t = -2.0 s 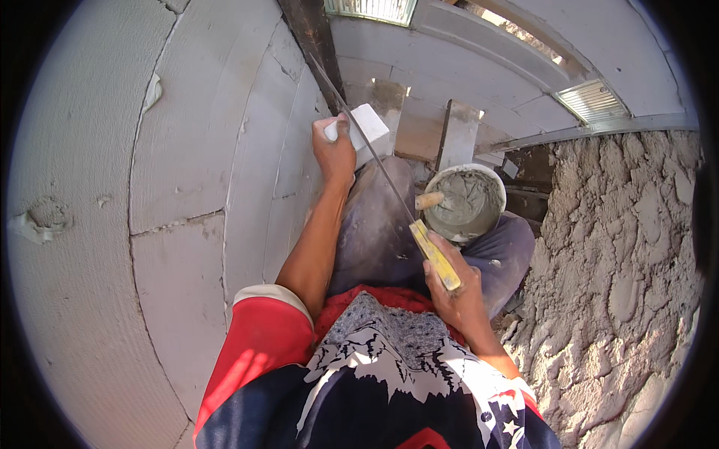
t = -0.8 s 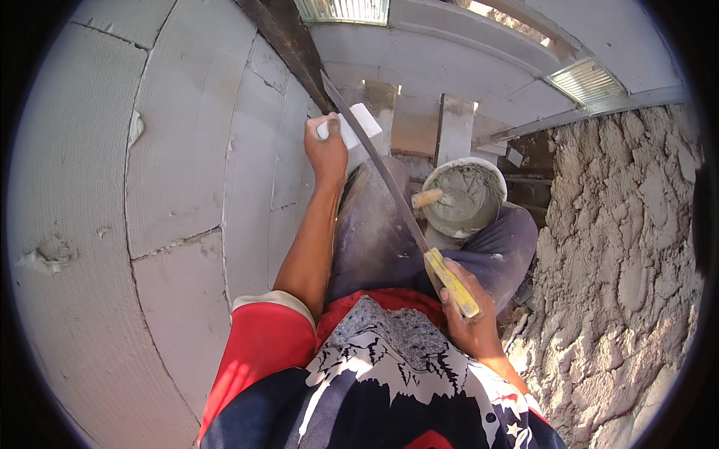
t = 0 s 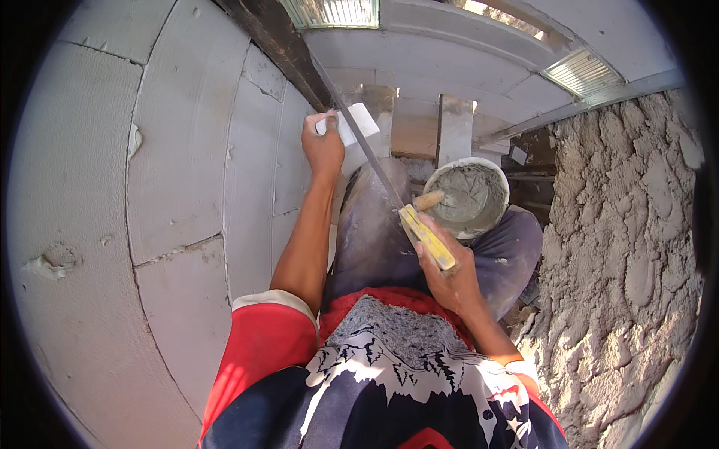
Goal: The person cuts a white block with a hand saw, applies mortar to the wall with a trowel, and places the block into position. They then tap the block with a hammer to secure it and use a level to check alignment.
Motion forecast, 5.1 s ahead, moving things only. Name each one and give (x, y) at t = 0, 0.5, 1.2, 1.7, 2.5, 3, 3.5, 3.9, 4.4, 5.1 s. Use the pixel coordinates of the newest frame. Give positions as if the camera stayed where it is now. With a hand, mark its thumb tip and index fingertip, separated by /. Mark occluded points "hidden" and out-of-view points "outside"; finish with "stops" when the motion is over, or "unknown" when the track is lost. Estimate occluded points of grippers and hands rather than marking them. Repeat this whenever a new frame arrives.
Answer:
hand saw with yellow handle: (380, 172) (393, 196) (394, 199) (391, 188) (375, 163) (398, 196) (379, 164) (379, 182) (384, 185) (382, 178)
left hand: (332, 114)/(330, 117) (326, 113)/(325, 117) (333, 114)/(330, 120) (334, 107)/(331, 111) (332, 100)/(329, 104) (324, 102)/(323, 104) (330, 110)/(329, 112) (322, 116)/(320, 119) (339, 121)/(337, 123) (328, 109)/(325, 113)
right hand: (425, 249)/(427, 218) (442, 299)/(449, 265) (441, 304)/(449, 270) (431, 281)/(437, 250) (410, 244)/(415, 211) (441, 290)/(448, 252) (405, 231)/(407, 195) (420, 263)/(423, 229) (428, 274)/(432, 238) (422, 259)/(426, 223)

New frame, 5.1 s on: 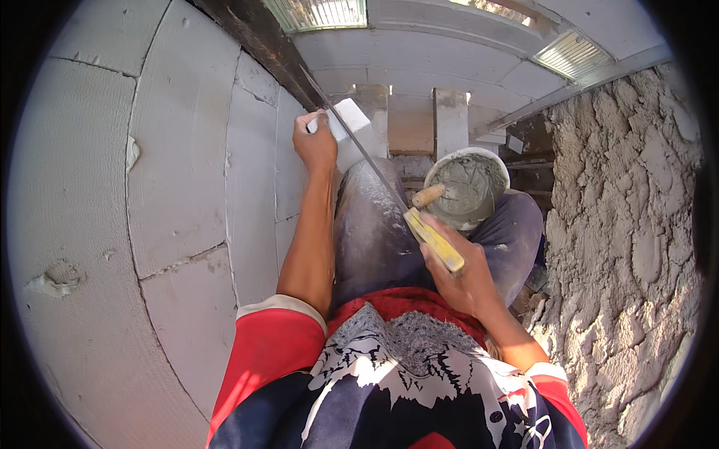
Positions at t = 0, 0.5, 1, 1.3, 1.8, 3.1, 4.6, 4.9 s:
white aerated concrete block: (347, 128) (351, 126) (348, 129) (343, 129) (345, 127) (334, 128) (340, 137) (337, 139)
hand saw with yellow handle: (380, 174) (376, 168) (397, 201) (390, 194) (373, 158) (391, 196) (383, 205) (380, 200)
left hand: (320, 112)/(318, 117) (324, 111)/(321, 113) (323, 115)/(320, 119) (317, 112)/(316, 115) (315, 111)/(314, 114) (307, 106)/(306, 110) (316, 125)/(315, 128) (311, 128)/(310, 130)
right hand: (426, 252)/(427, 215) (415, 229)/(413, 214) (443, 268)/(437, 242) (438, 272)/(440, 238) (409, 230)/(408, 196) (432, 263)/(435, 225) (426, 286)/(427, 246) (423, 272)/(423, 233)

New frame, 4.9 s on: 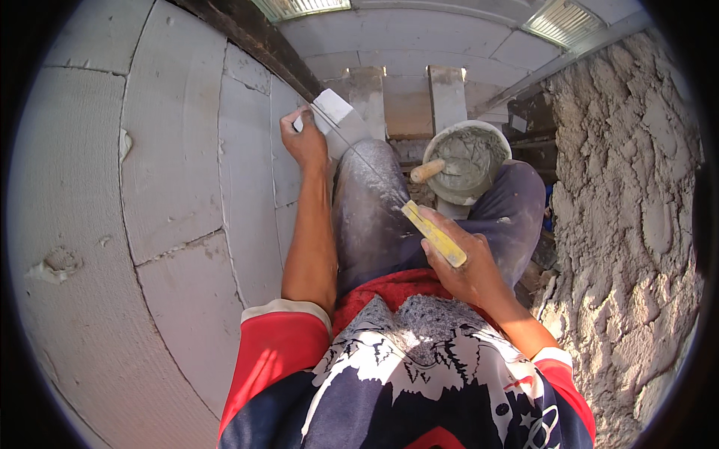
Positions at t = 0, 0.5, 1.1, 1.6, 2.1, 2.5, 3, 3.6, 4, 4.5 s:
white aerated concrete block: (333, 120) (330, 119) (333, 118) (337, 121) (337, 125) (343, 125) (337, 119) (342, 117) (348, 119) (336, 123)
hand saw with yellow handle: (375, 173) (377, 172) (371, 159) (381, 165) (370, 163) (375, 160) (380, 164) (391, 175) (373, 148) (387, 176)
right hand: (425, 246)/(422, 205) (424, 248)/(423, 210) (418, 220)/(414, 190) (436, 243)/(436, 210) (421, 220)/(414, 191) (425, 219)/(420, 187) (430, 234)/(425, 201) (434, 232)/(432, 199) (410, 202)/(407, 171) (434, 246)/(427, 210)

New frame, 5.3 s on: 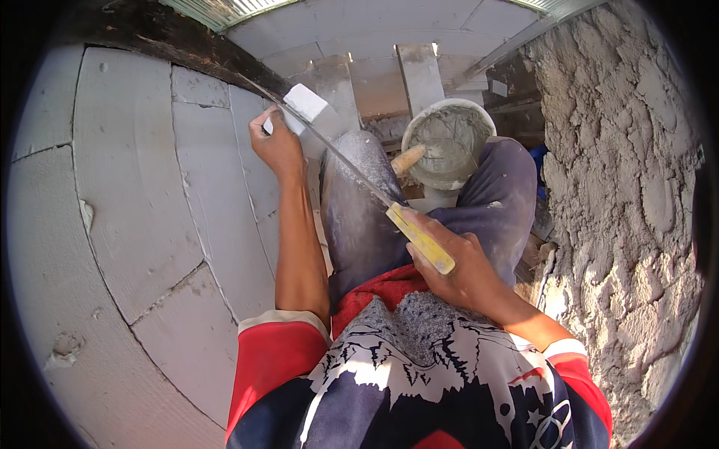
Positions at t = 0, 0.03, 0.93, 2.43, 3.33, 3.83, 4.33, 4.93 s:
white aerated concrete block: (308, 119) (304, 118) (309, 124) (305, 128) (306, 129) (308, 138) (297, 160) (333, 113)
hand saw with yellow handle: (359, 176) (349, 165) (368, 193) (349, 174) (346, 175) (456, 103) (391, 83) (391, 83)
left hand: (274, 110)/(275, 113) (273, 109)/(275, 113) (275, 112)/(276, 113) (274, 129)/(274, 128) (276, 126)/(278, 126) (266, 142)/(259, 132) (304, 174)/(291, 174) (345, 153)/(286, 126)
right hand: (408, 242)/(404, 197) (403, 236)/(397, 190) (414, 249)/(408, 208) (418, 245)/(409, 199) (393, 238)/(387, 196) (533, 143)/(531, 124) (427, 73)/(439, 79) (435, 70)/(434, 57)

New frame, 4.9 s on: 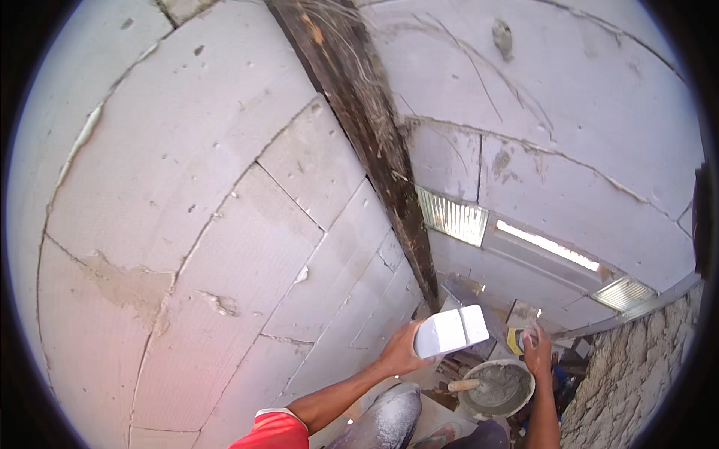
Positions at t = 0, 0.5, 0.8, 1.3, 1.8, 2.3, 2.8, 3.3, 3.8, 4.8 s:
white aerated concrete block: (449, 333) (70, 147) hidden hidden hidden hidden hidden hidden hidden hidden
hand saw with yellow handle: (494, 328) (525, 344) stops

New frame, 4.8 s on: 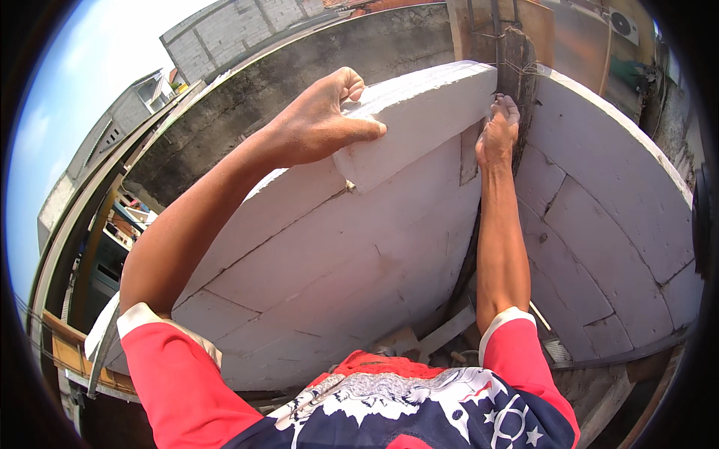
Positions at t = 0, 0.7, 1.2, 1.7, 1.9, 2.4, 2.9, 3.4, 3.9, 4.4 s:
thin guide string: (365, 88) (376, 96) (374, 95) (369, 94) (373, 93) (366, 94) (366, 93) (337, 111) (318, 117) (314, 112)
left hand: (382, 130)/(359, 103) (384, 144)/(371, 116) (387, 142)/(367, 116) (371, 140)/(365, 116) (365, 139)/(360, 114) (361, 138)/(354, 112) (363, 137)/(350, 111) (338, 152)/(322, 122) (323, 164)/(306, 136) (307, 118)/(306, 114)
right hand: (492, 104)/(503, 95) (488, 105)/(503, 98) (457, 114)/(474, 122) (447, 116)/(472, 124) (442, 114)/(470, 118) (433, 114)/(466, 119) (423, 115)/(464, 115) (359, 171)/(383, 103) (398, 164)/(380, 111) (408, 175)/(386, 113)

